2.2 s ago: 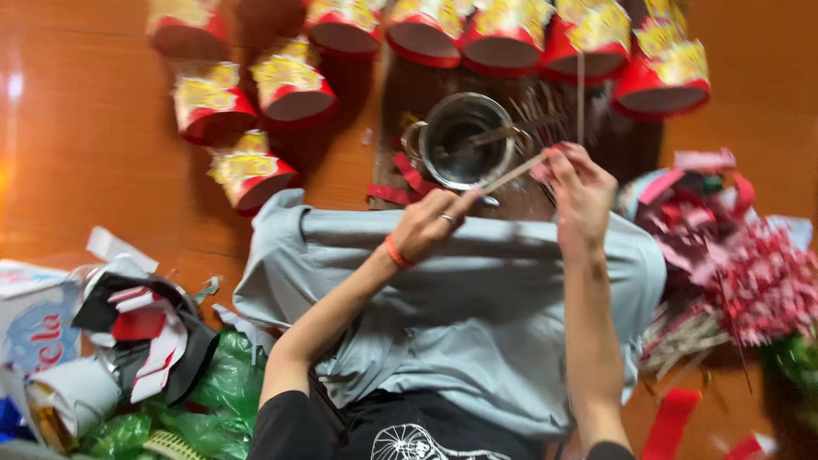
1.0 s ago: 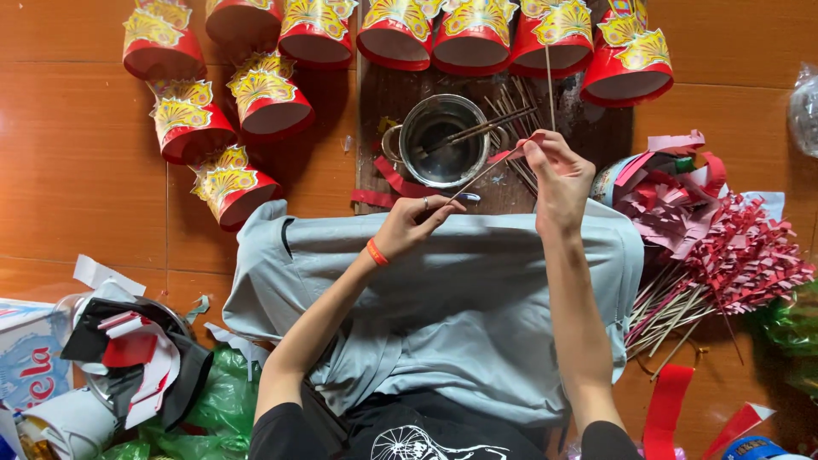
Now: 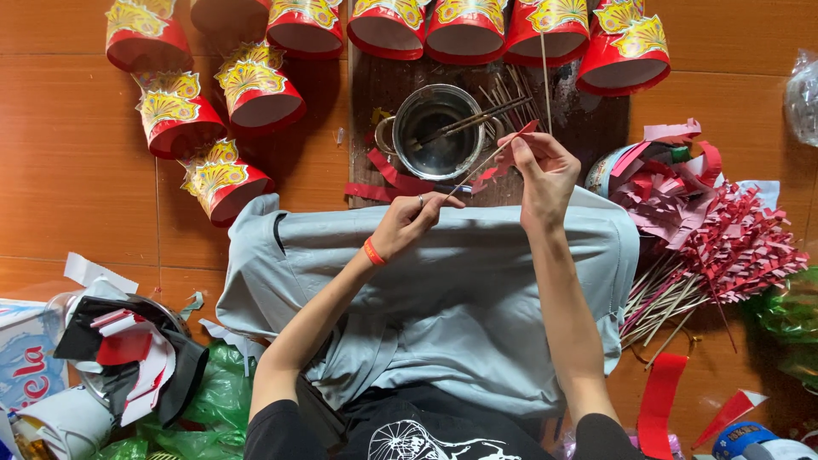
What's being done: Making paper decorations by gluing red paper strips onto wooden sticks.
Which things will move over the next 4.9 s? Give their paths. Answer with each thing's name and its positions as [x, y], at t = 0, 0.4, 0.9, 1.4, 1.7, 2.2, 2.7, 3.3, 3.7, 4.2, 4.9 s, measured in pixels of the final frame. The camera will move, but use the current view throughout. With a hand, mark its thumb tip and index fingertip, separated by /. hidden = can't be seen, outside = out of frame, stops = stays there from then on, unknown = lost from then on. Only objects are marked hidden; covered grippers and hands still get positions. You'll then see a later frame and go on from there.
thin wooden stick: [478, 167] [474, 169] [473, 167] [460, 155] [460, 159] [457, 157] [451, 162] [450, 176] [464, 177] [462, 173] [451, 156]
fringed red paper strip: [501, 161] [499, 154] [499, 151] [488, 145] [487, 146] [489, 149] [483, 143] [471, 160] [495, 152] [487, 157] [467, 151]
left hand: [440, 199]/[433, 221] [444, 201]/[445, 204] [441, 198]/[446, 199] [435, 188]/[439, 183] [436, 189]/[440, 183] [428, 189]/[431, 184] [422, 196]/[429, 191] [421, 212]/[420, 217] [433, 202]/[430, 212] [434, 202]/[434, 208] [430, 192]/[430, 194]
right hand: [518, 140]/[513, 136] [517, 140]/[512, 136] [512, 139]/[509, 135] [498, 133]/[490, 123] [493, 138]/[484, 132] [493, 144]/[493, 122] [479, 158]/[478, 138] [479, 168]/[478, 154] [491, 163]/[489, 164] [477, 176]/[474, 173] [453, 196]/[449, 188]

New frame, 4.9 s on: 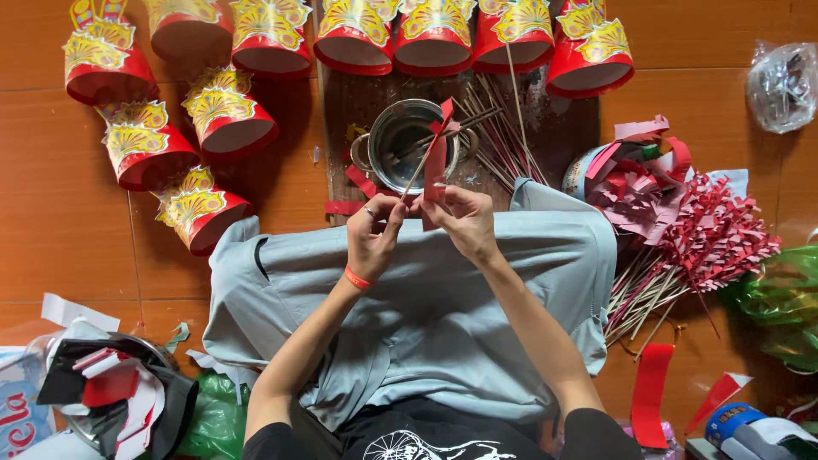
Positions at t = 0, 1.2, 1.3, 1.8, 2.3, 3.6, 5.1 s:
fringed red paper strip: [437, 160] [436, 164] [436, 164] [440, 160] [434, 149] [427, 141] [436, 134]
left hand: [402, 205]/[403, 206] [402, 199]/[409, 192] [403, 199]/[408, 194] [399, 200]/[409, 199] [401, 200]/[407, 193] [398, 198]/[401, 183] [401, 206]/[418, 191]

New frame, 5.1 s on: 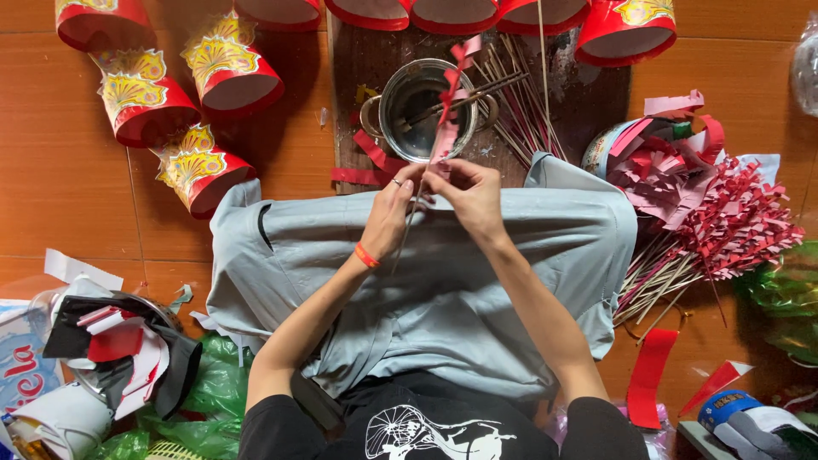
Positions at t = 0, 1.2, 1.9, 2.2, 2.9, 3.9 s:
thin wooden stick: [437, 143] [467, 113] [475, 112] [473, 115] [477, 118] [475, 112]
fringed red paper strip: [450, 105] [483, 88] [495, 81] stops
left hand: [409, 181]/[428, 167] [426, 192]/[434, 184] [426, 190]/[426, 173] [429, 194]/[434, 175] [428, 189]/[427, 183] [426, 179]/[429, 170]
right hand: [429, 177]/[429, 168] [456, 159]/[450, 159] [449, 159]/[445, 158] [452, 158]/[448, 154] [464, 147]/[457, 146] [448, 157]/[440, 153]

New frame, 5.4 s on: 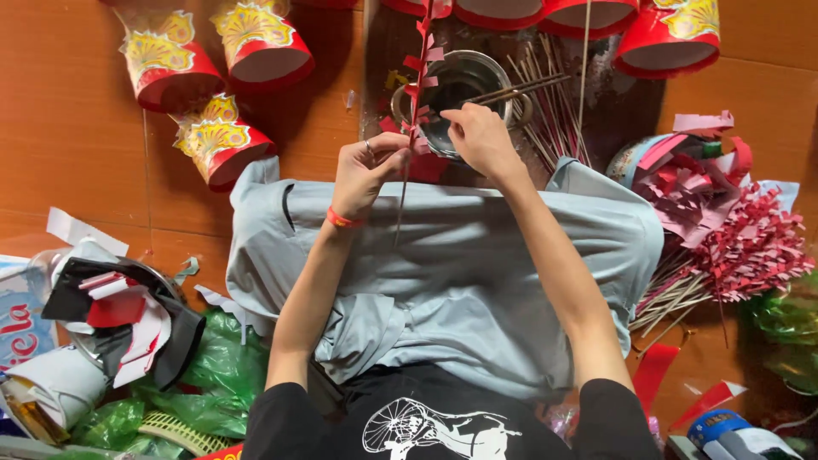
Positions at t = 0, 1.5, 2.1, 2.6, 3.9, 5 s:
thin wooden stick: [417, 109] [404, 112] [403, 115] [377, 115] [357, 108] outside
fringed red paper strip: [423, 64] [402, 63] [399, 65] [357, 70] [327, 75] outside
left hand: [405, 154]/[411, 145] [398, 140]/[404, 134] [396, 141]/[404, 133] [379, 131]/[383, 122] [376, 131]/[383, 129] [397, 140]/[418, 144]
right hand: [449, 127]/[444, 115] [445, 162]/[419, 136] [437, 167]/[413, 138] [398, 190]/[395, 194] [413, 176]/[398, 191] [790, 164]/[749, 160]

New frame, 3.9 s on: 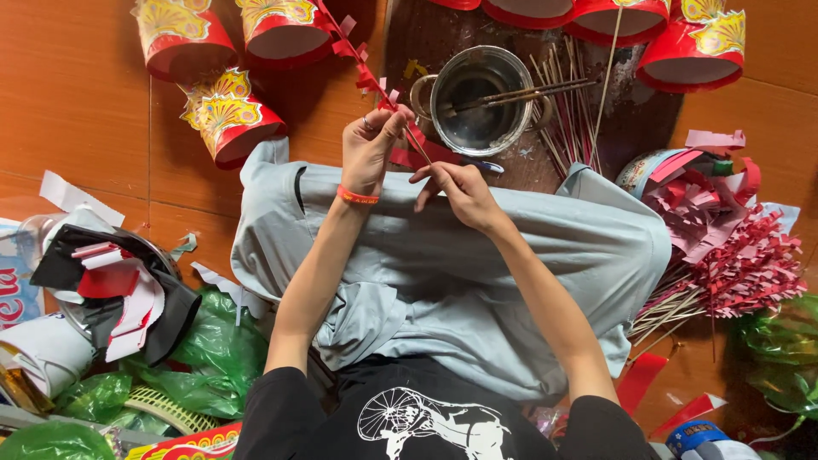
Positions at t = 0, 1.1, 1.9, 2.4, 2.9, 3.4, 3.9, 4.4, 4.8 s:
thin wooden stick: [381, 92] outside [793, 239] [793, 239] hidden hidden hidden hidden hidden
fringed red paper strip: [355, 54] outside outside outside hidden hidden hidden hidden hidden
thin wooden stick: [608, 74] [608, 74] [608, 74] [599, 54] [613, 64] [624, 62] [636, 60] [651, 57] outside
left hand: [398, 117]/[405, 116] [419, 128]/[440, 134] [424, 138]/[432, 146] [419, 141]/[428, 146] [433, 143]/[440, 146] [433, 162]/[435, 166] [433, 164]/[437, 166] [431, 156]/[439, 161] [433, 157]/[440, 162]
right hand: [433, 167]/[415, 180] outside/[776, 180] [714, 138]/[707, 140] [569, 98]/[585, 96] [592, 106]/[589, 106] [525, 131]/[539, 126] [544, 134]/[549, 128] [613, 80]/[617, 77] outside

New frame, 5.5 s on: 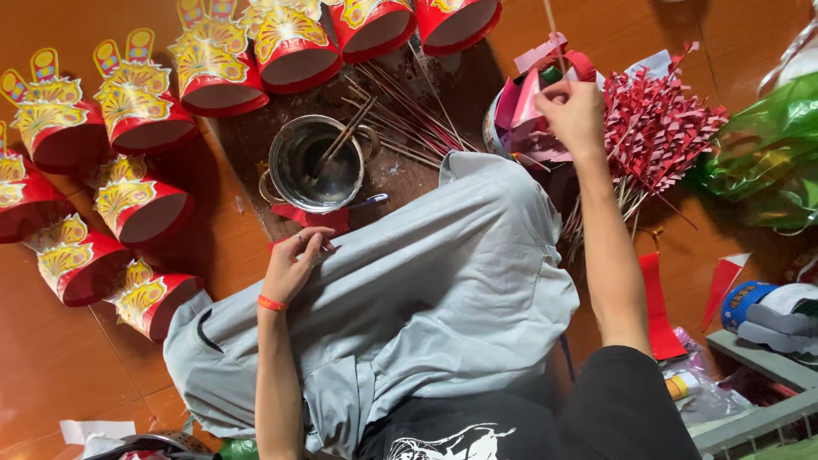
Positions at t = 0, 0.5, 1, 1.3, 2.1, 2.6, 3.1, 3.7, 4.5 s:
thin wooden stick: [559, 51] [536, 67] [519, 79] [556, 34] [332, 130] [317, 162] [338, 139] [627, 52] [446, 129]
red paper strip: hidden hidden [523, 113] [535, 94] [316, 186] [309, 208] [307, 208] [298, 212] [422, 184]
red paper strip: hidden hidden hidden hidden hidden hidden [309, 183] [555, 51] [551, 116]
left hand: [319, 236]/[331, 233] [317, 235]/[329, 233] [320, 237]/[332, 234] [319, 237]/[331, 237] [327, 234]/[311, 213] [316, 233]/[271, 205] [289, 228]/[286, 223] [268, 224]/[271, 223] [397, 197]/[399, 189]
right hand: [539, 97]/[543, 96] [541, 117]/[546, 104] [511, 116]/[516, 113] [541, 92]/[551, 88] [323, 170]/[319, 165] [324, 207]/[337, 202] [334, 178]/[341, 179] [593, 29]/[594, 44] [460, 184]/[443, 163]

